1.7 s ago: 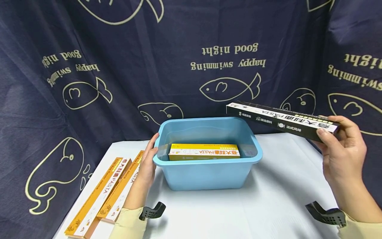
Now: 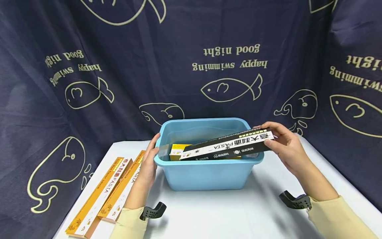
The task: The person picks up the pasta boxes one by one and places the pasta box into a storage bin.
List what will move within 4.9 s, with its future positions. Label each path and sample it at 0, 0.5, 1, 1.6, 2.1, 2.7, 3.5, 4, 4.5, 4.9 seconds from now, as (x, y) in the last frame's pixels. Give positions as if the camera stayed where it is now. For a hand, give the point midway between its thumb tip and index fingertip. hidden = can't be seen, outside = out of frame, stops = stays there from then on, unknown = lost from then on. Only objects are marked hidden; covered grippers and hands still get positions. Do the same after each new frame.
black pasta box: (228, 146) (221, 149) (218, 154) (216, 153) (211, 155) (212, 156) hidden hidden hidden hidden
right hand: (265, 136) (249, 138) (239, 142) (232, 142) (228, 147) (229, 146) (233, 140) (257, 137) (258, 138) (251, 142)

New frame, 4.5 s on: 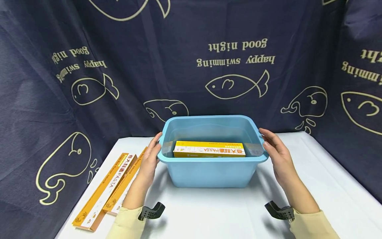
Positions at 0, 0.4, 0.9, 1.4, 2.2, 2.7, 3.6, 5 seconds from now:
orange pasta box: (127, 181) (127, 181) (127, 181) (127, 181) (140, 178) (138, 179) (137, 176) (152, 134)
left hand: (160, 139) (155, 147) (143, 161) (131, 180) (124, 196) (121, 206) (119, 198) (118, 159)
right hand: (263, 136) (256, 141) (256, 141) stops

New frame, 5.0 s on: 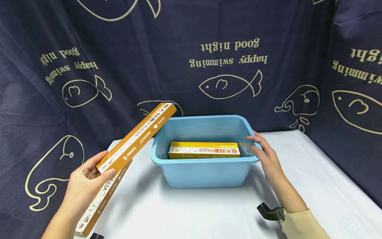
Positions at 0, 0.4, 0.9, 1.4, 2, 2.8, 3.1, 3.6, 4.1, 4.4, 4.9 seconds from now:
orange pasta box: (137, 139) (155, 136) (174, 136) (188, 142) (201, 149) (202, 153) (202, 153) (202, 153) (196, 158) stops
left hand: (110, 162) (126, 153) (143, 146) (155, 145) (170, 143) (179, 147) (181, 148) (183, 148) (181, 147) (177, 141) (157, 129)

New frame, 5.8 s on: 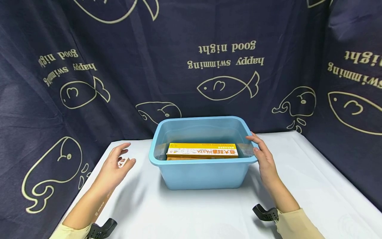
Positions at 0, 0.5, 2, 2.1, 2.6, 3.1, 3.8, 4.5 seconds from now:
orange pasta box: (105, 199) (105, 199) (99, 192) (100, 192) (100, 190) (109, 174) (121, 153) (148, 128)
left hand: (132, 151) (117, 172) (93, 200) (93, 200) (95, 197) (100, 181) (111, 158) (138, 133)

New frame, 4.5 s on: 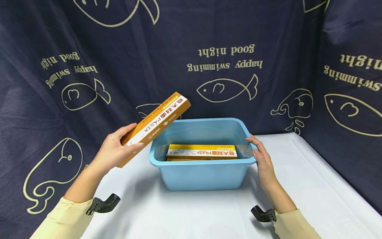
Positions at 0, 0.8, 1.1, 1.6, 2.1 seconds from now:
orange pasta box: (150, 129) (186, 119) (193, 121) (197, 130) (198, 133)
left hand: (139, 134) (173, 122) (182, 122) (187, 129) (190, 131)

